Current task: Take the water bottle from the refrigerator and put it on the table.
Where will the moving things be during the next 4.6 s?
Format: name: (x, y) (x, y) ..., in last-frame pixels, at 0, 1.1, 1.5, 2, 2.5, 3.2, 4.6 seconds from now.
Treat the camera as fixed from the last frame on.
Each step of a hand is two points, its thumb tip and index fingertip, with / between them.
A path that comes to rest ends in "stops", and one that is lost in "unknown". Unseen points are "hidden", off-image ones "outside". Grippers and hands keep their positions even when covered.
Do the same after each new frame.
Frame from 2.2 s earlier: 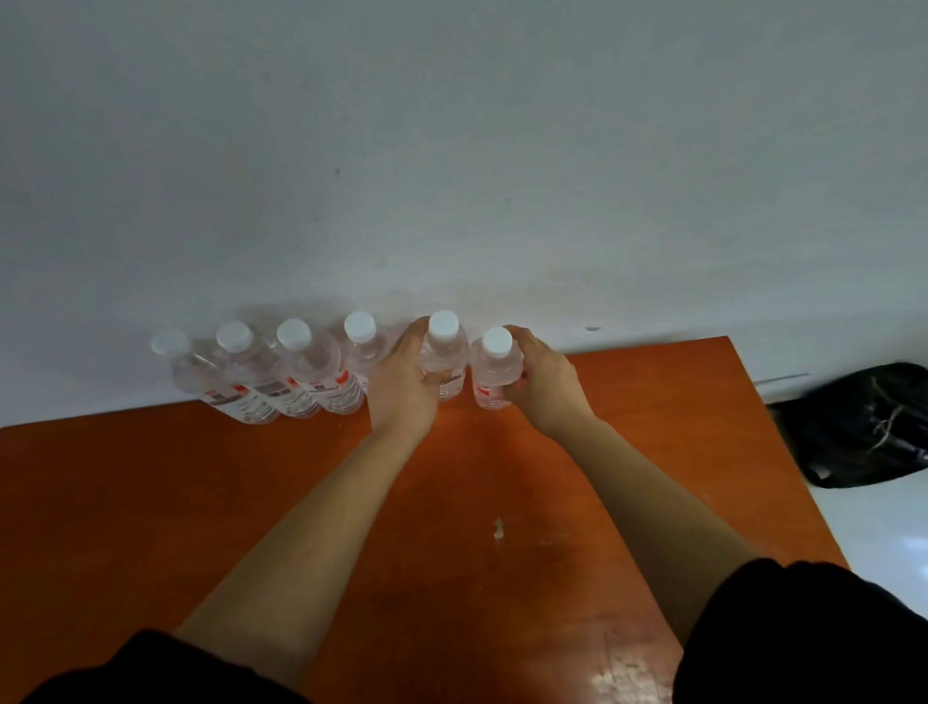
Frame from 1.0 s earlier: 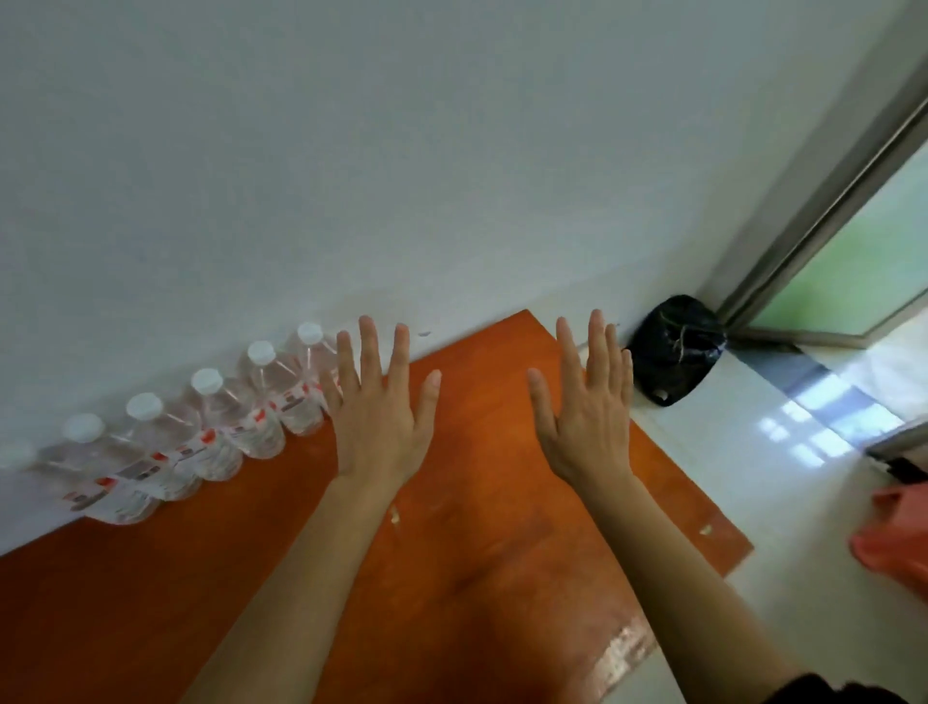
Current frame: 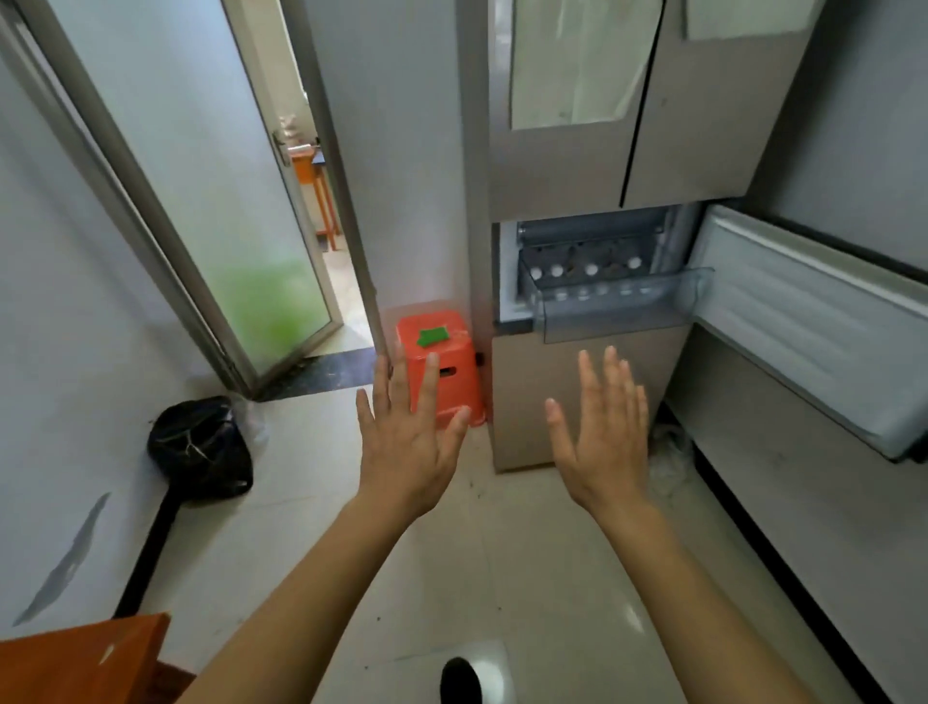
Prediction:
clear water bottle with white cap: hidden (561, 254) (561, 254) (554, 267) (571, 256) (588, 259) (527, 272)
clear water bottle with white cap: hidden (594, 247) (594, 247) (584, 257) (604, 248) (625, 250) (560, 239)
left hand: (462, 407)/(429, 354) (612, 262)/(594, 247) (585, 274)/(570, 264) (570, 276)/(557, 277) (582, 285)/(575, 288) (587, 264)/(575, 254) (540, 277)/(500, 268)
right hand: (554, 405)/(590, 356) (660, 253)/(668, 242) (620, 268)/(617, 258) (580, 275)/(575, 265) (601, 280)/(595, 278) (615, 252)/(620, 251) (542, 271)/(539, 225)

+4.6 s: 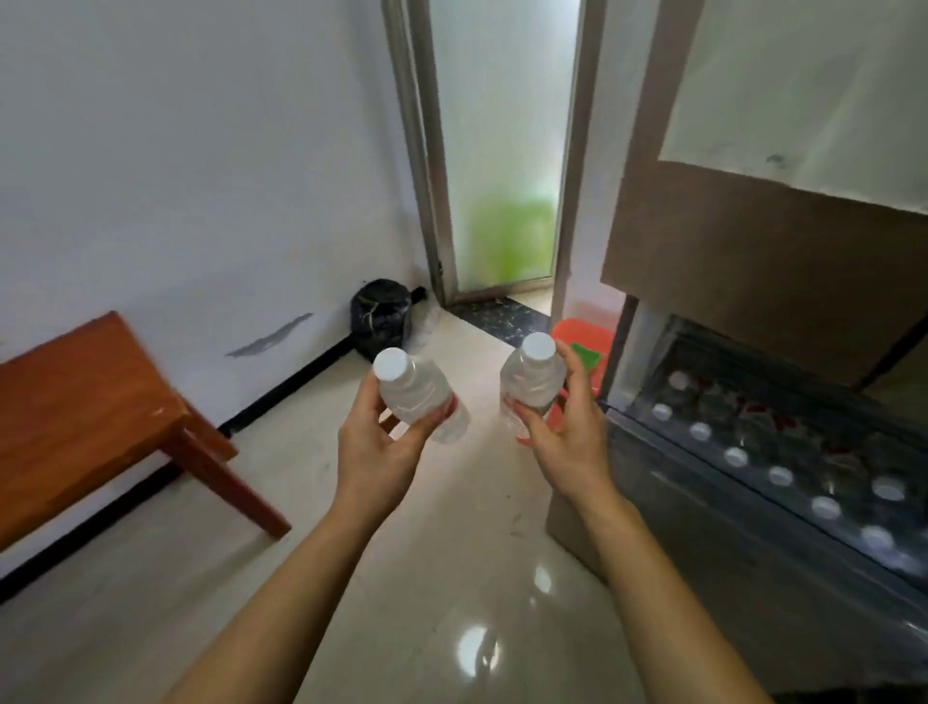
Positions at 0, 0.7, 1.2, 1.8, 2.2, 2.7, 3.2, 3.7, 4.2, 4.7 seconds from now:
clear water bottle with white cap: (420, 393) outside outside outside outside outside outside outside outside hidden
clear water bottle with white cap: (531, 383) outside outside outside outside outside outside outside outside hidden
left hand: (449, 411)/(410, 363) outside outside outside outside outside outside outside outside outside/(13, 370)
right hand: (511, 402)/(553, 339) outside outside outside outside outside outside outside outside outside/(19, 512)

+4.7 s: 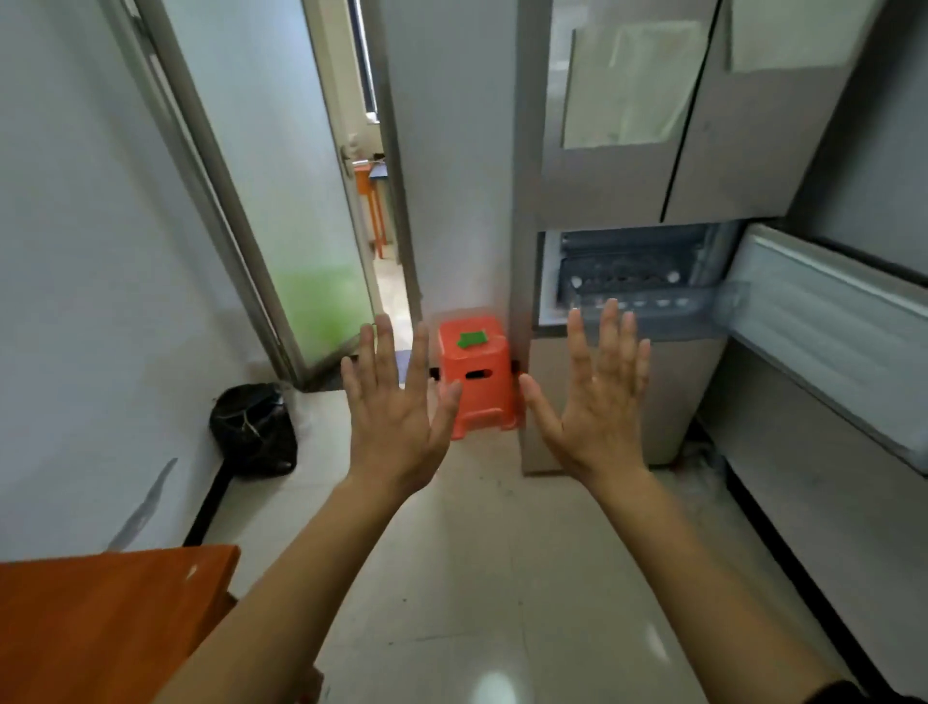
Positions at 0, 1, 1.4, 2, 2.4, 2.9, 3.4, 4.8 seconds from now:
clear water bottle with white cap: hidden (595, 283) (595, 283) (595, 283) (595, 285) (598, 285) (623, 273) (635, 229)
clear water bottle with white cap: hidden (633, 281) (633, 281) (633, 281) (633, 288) (639, 283) (659, 269) (664, 222)
left hand: (455, 383)/(418, 327) (677, 278)/(657, 255) (645, 273)/(626, 262) (612, 297)/(599, 295) (610, 307)/(605, 308) (609, 306)/(606, 312) (624, 269)/(617, 266) (652, 231)/(618, 218)
right hand: (528, 374)/(584, 309) (727, 263)/(756, 235) (686, 268)/(693, 254) (630, 287)/(626, 290) (637, 304)/(630, 309) (639, 301)/(636, 308) (659, 263)/(654, 260) (658, 239)/(660, 208)

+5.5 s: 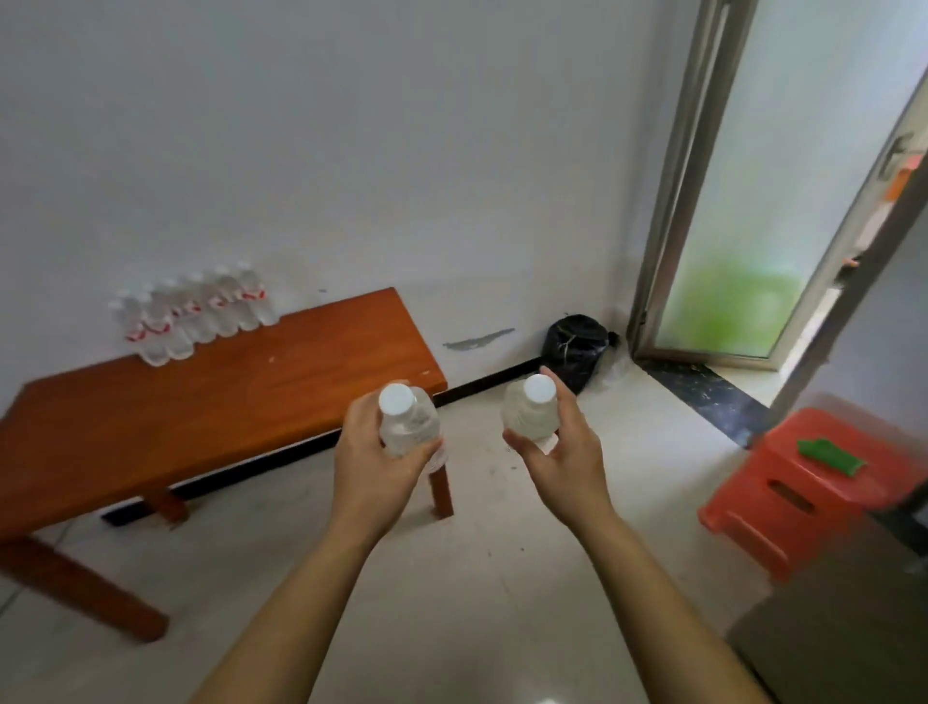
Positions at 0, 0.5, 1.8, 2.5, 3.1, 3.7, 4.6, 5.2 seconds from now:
clear water bottle with white cap: (412, 425) (238, 398) (201, 326) (205, 330) (207, 329) (207, 329) hidden hidden
clear water bottle with white cap: (531, 411) (313, 373) (232, 298) (217, 311) (224, 315) (224, 315) hidden hidden
left hand: (440, 439)/(398, 386) (248, 389)/(212, 357) (193, 302)/(180, 291) (191, 302)/(177, 291) (187, 272)/(181, 261) (306, 252)/(308, 229) (731, 376)/(774, 342) outside
right hand: (506, 434)/(543, 368) (292, 386)/(313, 342) (219, 303)/(224, 280) (206, 311)/(215, 291) (228, 270)/(240, 252) (341, 264)/(365, 241) (774, 448)/(878, 449) outside

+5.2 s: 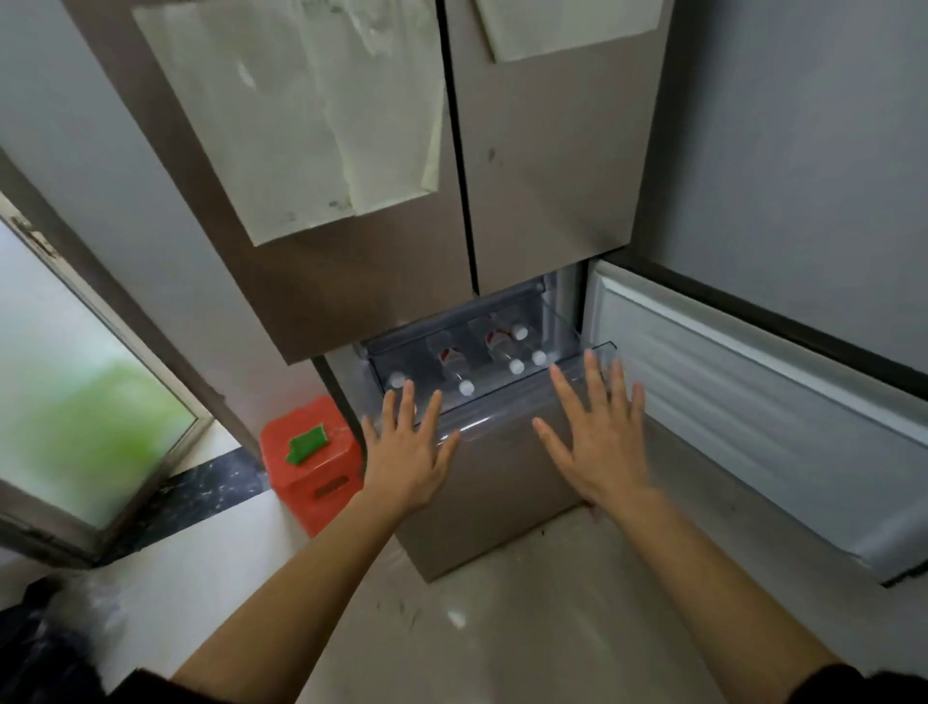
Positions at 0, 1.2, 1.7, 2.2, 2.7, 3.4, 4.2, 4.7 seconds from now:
clear water bottle with white cap: (452, 361) (459, 372) (462, 385) (449, 368) (438, 390) (421, 357) outside hidden
clear water bottle with white cap: (502, 345) (503, 353) (496, 370) (506, 341) (518, 367) (504, 326) outside hidden
left hand: (458, 427)/(436, 386) (481, 384)/(472, 381) (488, 404)/(480, 409) (452, 359)/(438, 354) (459, 385)/(420, 372) (447, 354)/(398, 337) outside unknown
right hand: (542, 417)/(562, 365) (500, 375)/(504, 367) (499, 403)/(509, 400) (501, 333)/(500, 326) (502, 384)/(522, 352) (492, 343)/(501, 299) outside unknown

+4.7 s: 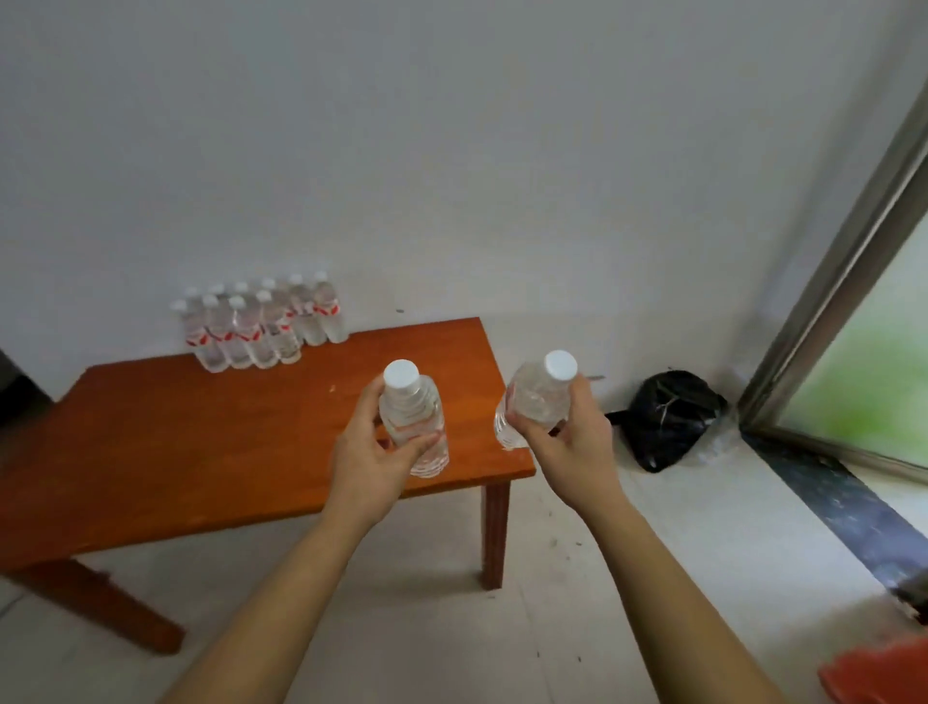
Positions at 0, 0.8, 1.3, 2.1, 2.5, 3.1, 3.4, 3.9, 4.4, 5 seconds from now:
clear water bottle with white cap: (415, 420) (319, 303) (303, 308) (303, 309) (287, 280) hidden hidden hidden hidden hidden
clear water bottle with white cap: (534, 401) (383, 297) (350, 310) (333, 319) (335, 323) (335, 323) hidden hidden hidden hidden
left hand: (440, 435)/(401, 371) (332, 309)/(304, 281) (311, 312)/(299, 290) (307, 317)/(295, 291) (289, 275)/(285, 261) (430, 277)/(437, 247) (620, 416)/(647, 361) outside outside unknown
right hand: (509, 415)/(539, 375) (365, 294)/(379, 270) (330, 308)/(343, 286) (315, 317)/(334, 293) (331, 267)/(346, 247) (482, 289)/(514, 265) (710, 509)/(813, 504) outside unknown

